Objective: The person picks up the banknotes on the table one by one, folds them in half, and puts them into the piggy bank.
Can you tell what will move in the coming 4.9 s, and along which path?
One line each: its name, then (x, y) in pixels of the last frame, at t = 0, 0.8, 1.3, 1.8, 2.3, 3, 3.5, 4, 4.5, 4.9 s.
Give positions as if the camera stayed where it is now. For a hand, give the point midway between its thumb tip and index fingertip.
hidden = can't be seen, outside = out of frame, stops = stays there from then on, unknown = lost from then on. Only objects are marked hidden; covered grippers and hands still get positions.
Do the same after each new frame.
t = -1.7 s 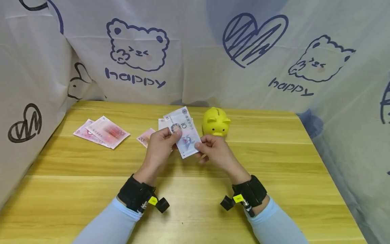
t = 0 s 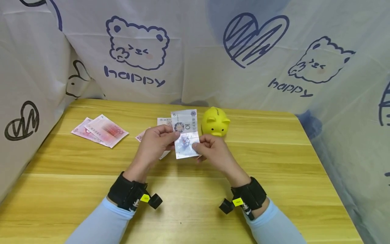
blue 10 banknote: (185, 134) (192, 138) (193, 147) (192, 146) (191, 152) (186, 141) (192, 133) (191, 133) (193, 136) (191, 138)
left hand: (179, 133) (180, 133) (180, 132) (182, 136) (188, 142) (180, 132) (183, 139) (182, 136) stops
right hand: (193, 143) (201, 135) (202, 136) (200, 132) (195, 140) (192, 146) (197, 139) (197, 139) (199, 134) (199, 134)

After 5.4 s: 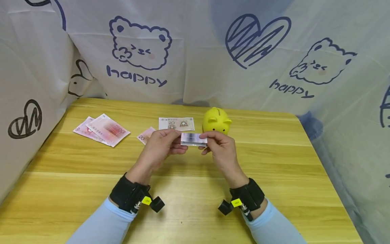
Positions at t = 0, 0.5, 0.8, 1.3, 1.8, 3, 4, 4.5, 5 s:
left hand: (182, 133) (183, 135) (185, 138) (183, 135) (185, 135) (183, 135) (190, 143) (187, 140) (188, 139)
right hand: (202, 136) (200, 134) (199, 140) (194, 143) (198, 139) (198, 138) (194, 143) (197, 140) (200, 138)

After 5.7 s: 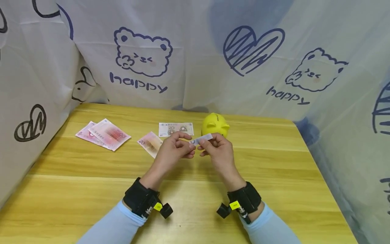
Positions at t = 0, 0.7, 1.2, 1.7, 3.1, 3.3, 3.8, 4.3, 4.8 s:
blue 10 banknote: (201, 140) (222, 120) (228, 110) (224, 107) (220, 109) hidden hidden hidden hidden
left hand: (191, 141) (206, 130) (213, 126) stops
right hand: (201, 138) (223, 116) (226, 107) (221, 106) (217, 110) (217, 112) (216, 114) (215, 116) (216, 120)

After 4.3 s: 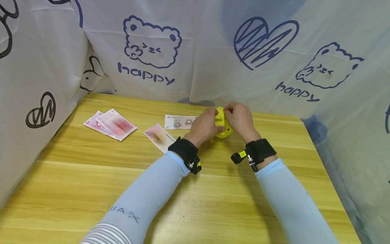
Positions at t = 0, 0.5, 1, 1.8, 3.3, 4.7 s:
tan 20 banknote: (161, 138) (161, 138) (161, 138) (162, 137) (190, 143) (194, 131)
left hand: (218, 121) (218, 120) (215, 121) (175, 147) (182, 130) (177, 124)
right hand: (222, 111) (223, 115) (225, 114) (224, 123) (197, 142) (210, 131)

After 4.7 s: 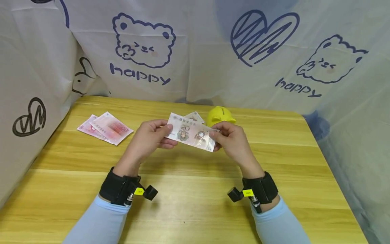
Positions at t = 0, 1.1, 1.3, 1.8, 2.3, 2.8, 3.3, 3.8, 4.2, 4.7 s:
tan 20 banknote: (192, 133) (189, 133) (189, 134) (191, 147) (194, 135) (193, 133) (193, 133) (193, 136) (193, 145) (192, 145)
left hand: (174, 126) (171, 122) (172, 122) (178, 130) (182, 130) (183, 132) (182, 129) (181, 130) (181, 131) (183, 132)
right hand: (208, 132) (209, 130) (209, 131) (203, 137) stops

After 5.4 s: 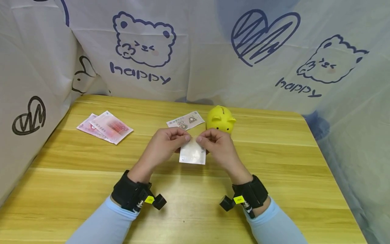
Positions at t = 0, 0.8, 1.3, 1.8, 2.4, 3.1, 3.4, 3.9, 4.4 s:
tan 20 banknote: (193, 150) (186, 139) (186, 138) (191, 130) (195, 132) (195, 132) (194, 132) (194, 137) (193, 138)
left hand: (189, 137) (182, 129) (180, 127) (181, 127) (181, 127) (183, 130) (182, 128) (182, 129) (185, 131)
right hand: (197, 138) (192, 142) (193, 142) (198, 137) (201, 133) stops

